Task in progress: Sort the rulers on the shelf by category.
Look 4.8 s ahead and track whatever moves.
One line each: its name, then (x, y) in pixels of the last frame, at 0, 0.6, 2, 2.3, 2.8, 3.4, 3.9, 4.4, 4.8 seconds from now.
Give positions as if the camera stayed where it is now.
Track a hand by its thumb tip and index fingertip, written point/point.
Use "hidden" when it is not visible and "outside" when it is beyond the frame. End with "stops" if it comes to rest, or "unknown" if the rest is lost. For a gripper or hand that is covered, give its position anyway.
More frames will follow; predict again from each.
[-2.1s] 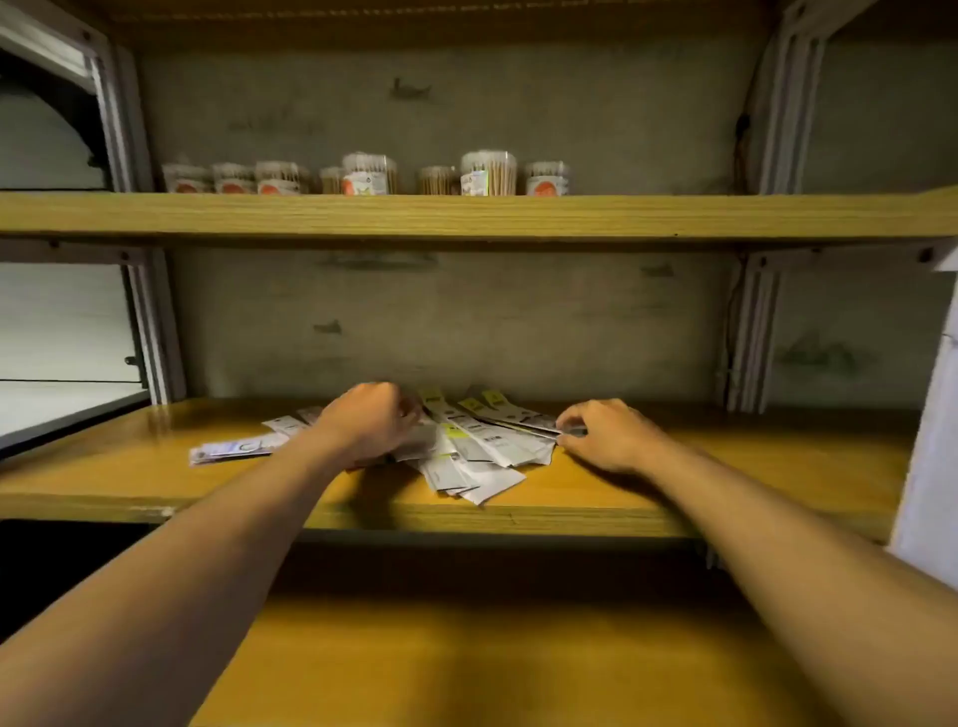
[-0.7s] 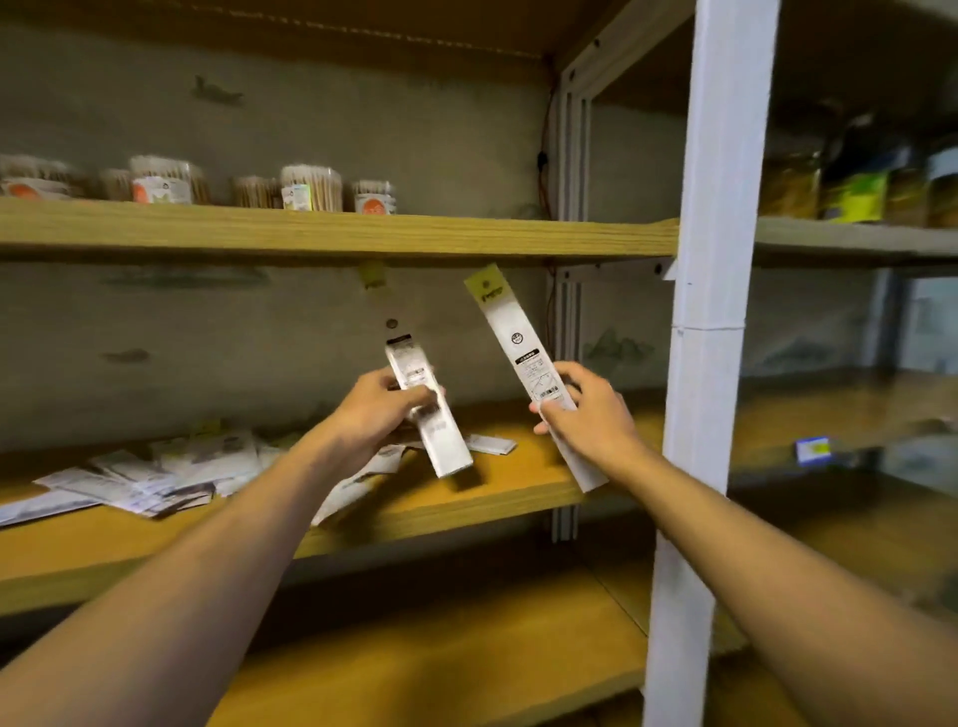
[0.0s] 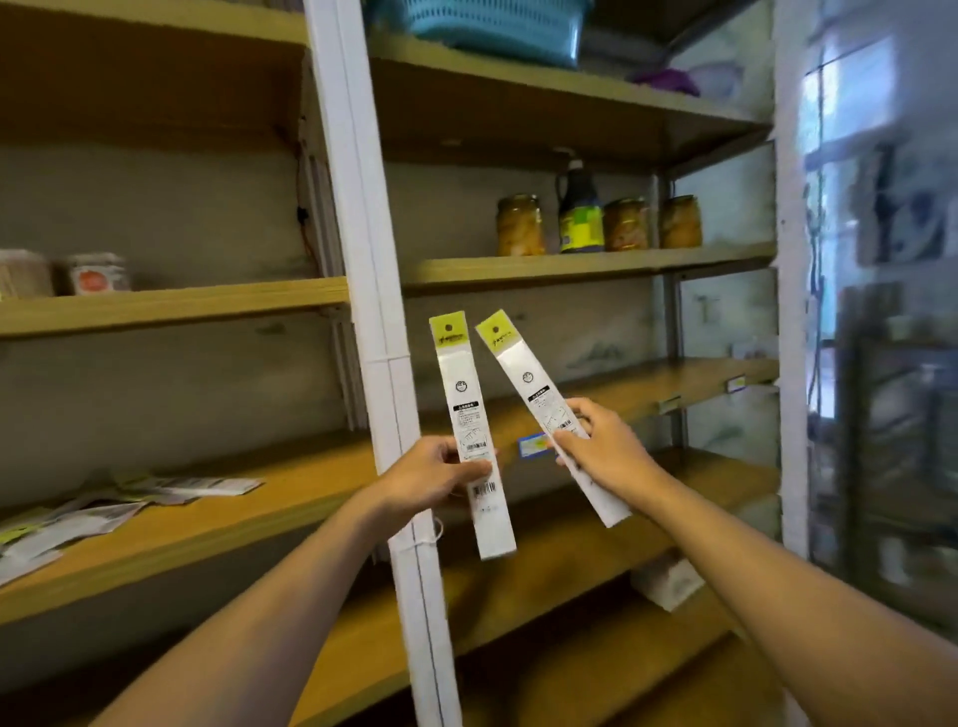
long ruler in white sleeve with yellow top: (472, 435) (626, 387) (629, 386) (629, 386) (629, 386) hidden hidden hidden hidden
long ruler in white sleeve with yellow top: (552, 418) (720, 397) (625, 372) (629, 383) stops
left hand: (486, 465)/(492, 457) (629, 394)/(631, 387) (581, 381)/(577, 382) (563, 393)/(556, 389) (493, 450)/(501, 445) (167, 595)/(187, 591) outside outside outside
right hand: (553, 432)/(549, 407) (719, 401)/(715, 378) (623, 373)/(617, 365) (624, 381)/(619, 380) (550, 410)/(528, 401) (380, 524)/(342, 515) (197, 505)/(187, 504) (173, 481)/(182, 481) (59, 493)/(85, 497)

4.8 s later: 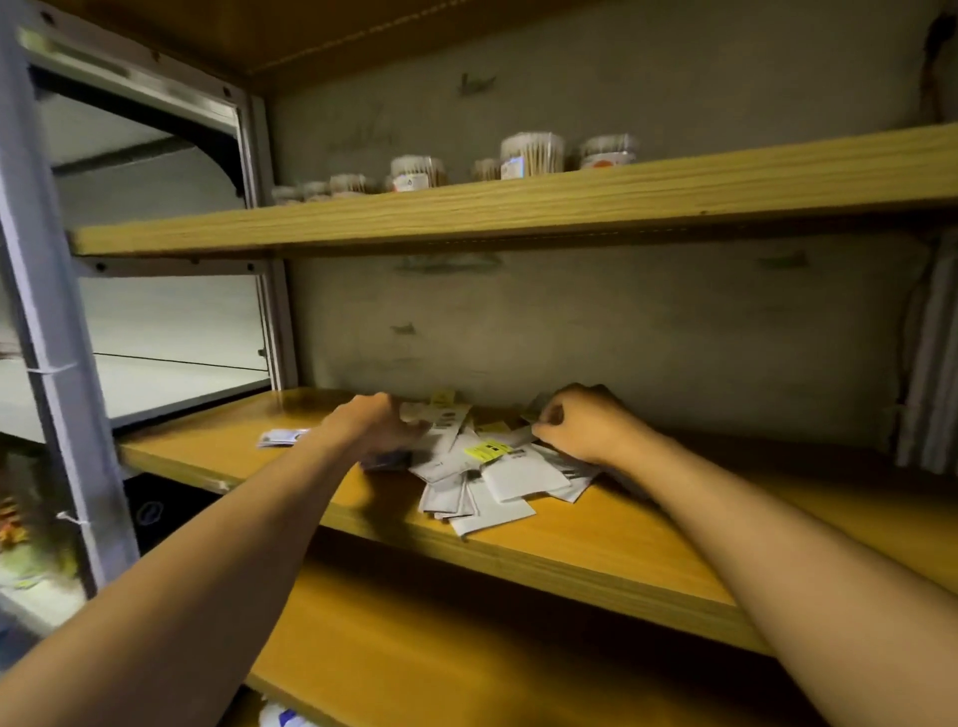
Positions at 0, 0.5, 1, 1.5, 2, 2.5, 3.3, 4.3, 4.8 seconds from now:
wide white ruler set packet with yellow top: (431, 429) (431, 422) (432, 391) (741, 424) hidden hidden hidden hidden hidden
long ruler in sleeve with yellow label: hidden hidden (610, 455) (936, 457) hidden hidden outside outside outside
left hand: (434, 426)/(405, 411) (425, 423)/(414, 413) (435, 405)/(446, 396) (738, 466)/(767, 436) unknown
right hand: (528, 426)/(545, 436) (494, 455)/(537, 423) (569, 446)/(567, 421) (941, 513)/(951, 433) unknown

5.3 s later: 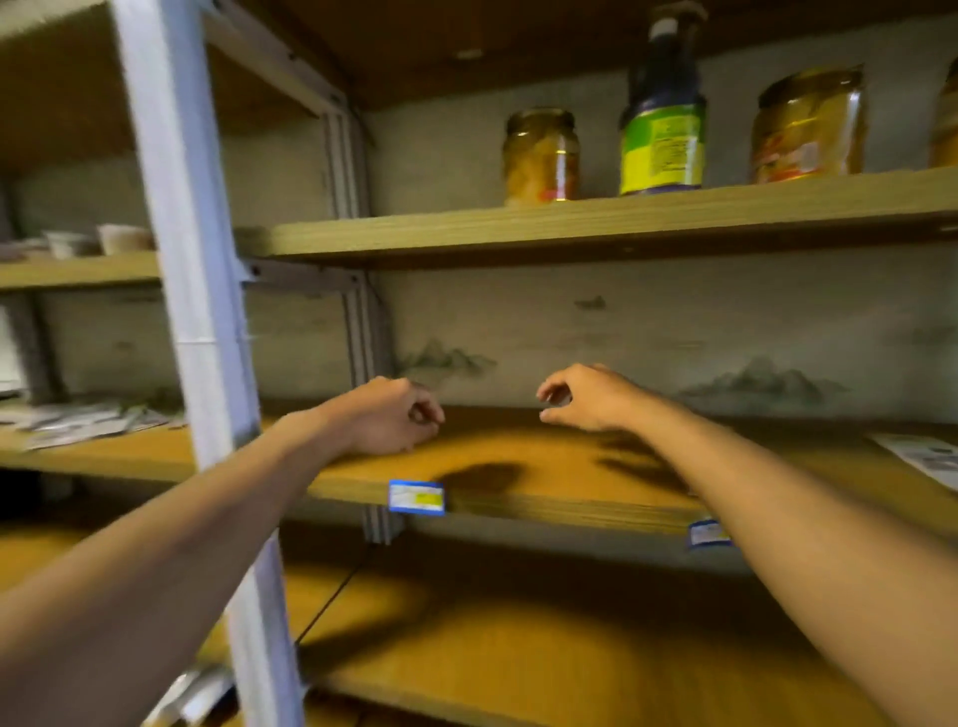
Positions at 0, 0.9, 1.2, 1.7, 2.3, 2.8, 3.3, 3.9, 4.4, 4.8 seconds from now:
short ruler in blue-printed sleeve: hidden hidden hidden hidden hidden (65, 419) (56, 391) (114, 370) (181, 422) (375, 479)
wide white ruler set packet with yellow top: hidden hidden hidden hidden (90, 414) (110, 420) (101, 422) (106, 365) (123, 423) (362, 521)
left hand: (432, 426)/(442, 426) outside outside outside (71, 400)/(73, 404) (44, 416)/(56, 409) (35, 392)/(40, 397) (78, 377)/(100, 370) (131, 432)/(154, 431) (322, 483)/(370, 463)
right hand: (536, 416)/(535, 399) (21, 496)/(35, 489) (20, 443)/(29, 442) (71, 407)/(71, 409) (81, 412)/(102, 405) (84, 420)/(128, 395) (81, 428)/(134, 411) (121, 382)/(127, 373) (148, 443)/(172, 422) (368, 542)/(436, 516)

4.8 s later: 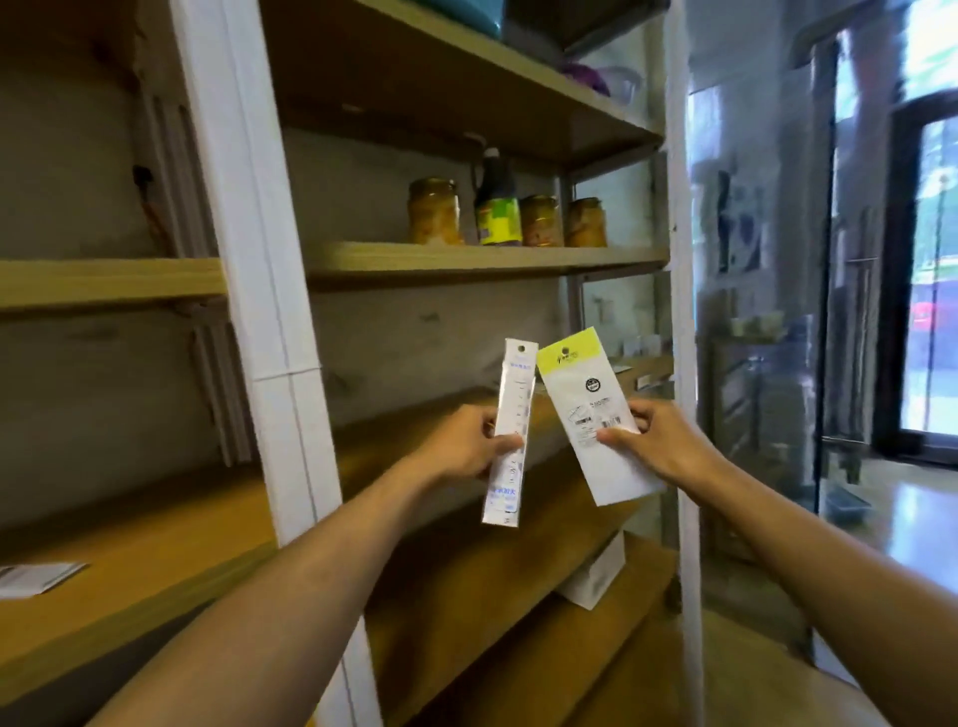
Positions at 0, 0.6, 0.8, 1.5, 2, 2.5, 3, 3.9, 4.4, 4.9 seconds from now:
short ruler in blue-printed sleeve: (510, 433) (541, 379) (534, 380) (528, 398) stops
wide white ruler set packet with yellow top: (599, 417) (638, 389) (605, 364) (591, 356) (599, 372) stops
left hand: (519, 435)/(516, 419) (552, 382)/(543, 377) (540, 378)/(533, 375) (511, 383)/(505, 383) (498, 404)/(483, 402) (420, 476)/(417, 474) outside outside outside outside
right hand: (593, 433)/(597, 410) (636, 397)/(635, 383) (607, 369)/(610, 355) (583, 360)/(583, 357) (556, 368)/(544, 357) (455, 452)/(427, 444) (174, 648)/(119, 626) outside outside outside

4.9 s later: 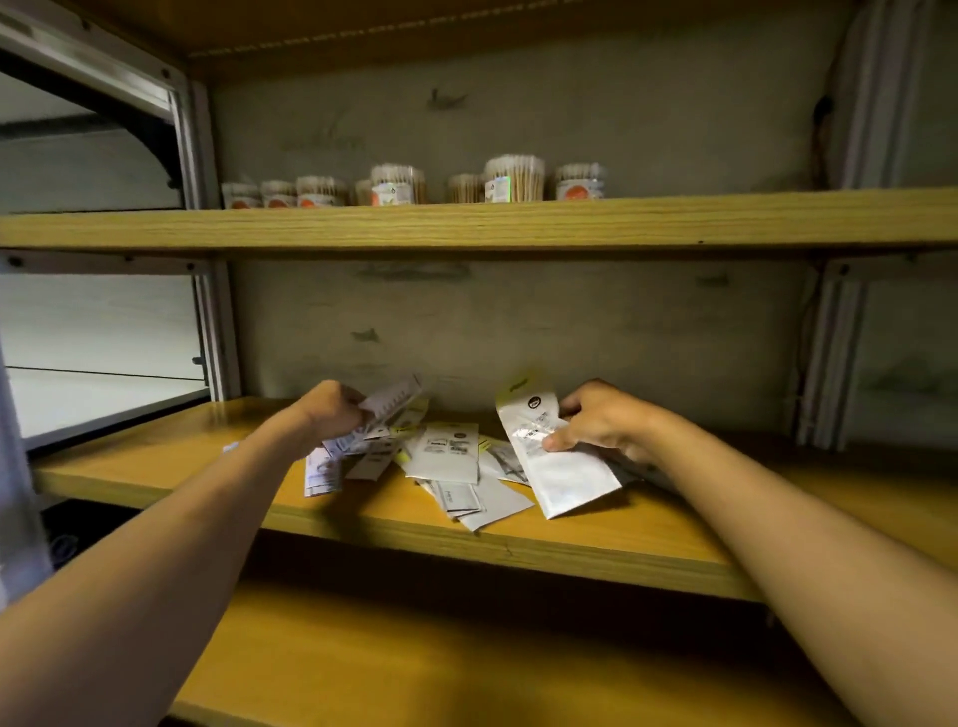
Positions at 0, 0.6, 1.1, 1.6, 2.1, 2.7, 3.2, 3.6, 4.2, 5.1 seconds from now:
short ruler in blue-printed sleeve: (373, 415) (642, 393) outside outside outside outside outside hidden hidden hidden
wide white ruler set packet with yellow top: (554, 447) (796, 410) outside hidden outside outside outside stops
left hand: (368, 414)/(364, 407) (648, 446)/(666, 418) outside outside outside outside outside outside outside (256, 614)/(282, 604)
right hand: (547, 451)/(549, 427) (780, 447)/(781, 417) outside unknown

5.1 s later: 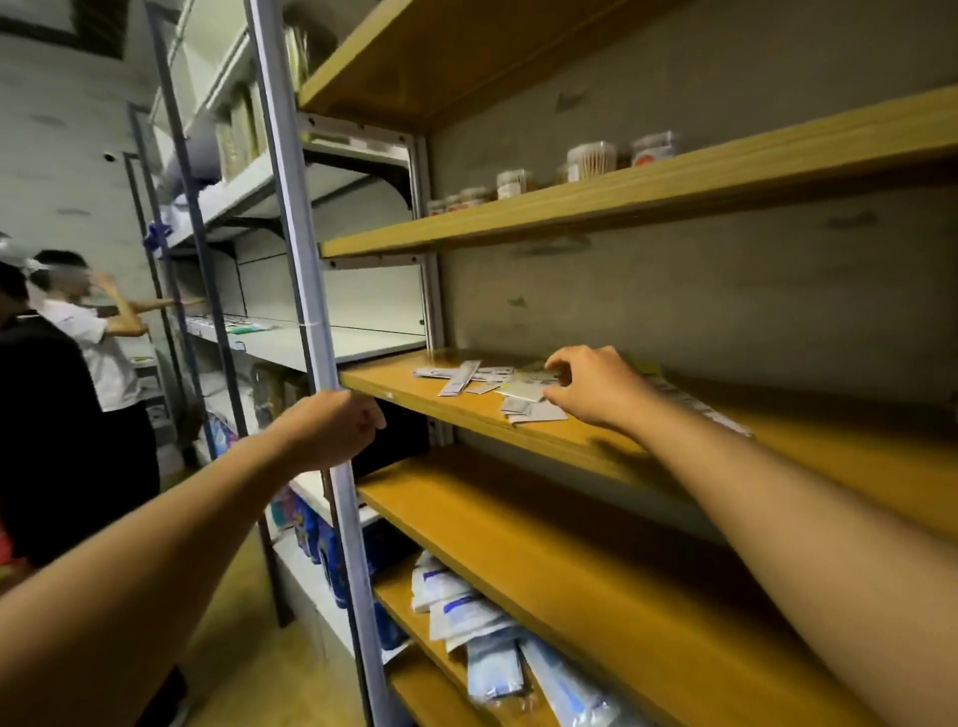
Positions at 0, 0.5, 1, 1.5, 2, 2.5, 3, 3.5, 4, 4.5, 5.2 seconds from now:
short ruler in blue-printed sleeve: (460, 378) (460, 378) (460, 383) (454, 344) (573, 325) outside hidden hidden hidden hidden hidden
wide white ruler set packet with yellow top: (528, 387) (528, 387) (535, 387) (527, 387) (667, 331) outside hidden hidden hidden hidden hidden
left hand: (371, 418)/(387, 423) (427, 374)/(439, 370) (464, 382)/(455, 379) (455, 351)/(462, 343) (573, 347)/(590, 330) outside unknown
right hand: (539, 390)/(541, 365) (535, 364)/(554, 367) (514, 383)/(556, 366) (512, 394)/(534, 369) (652, 333)/(670, 317) outside unknown

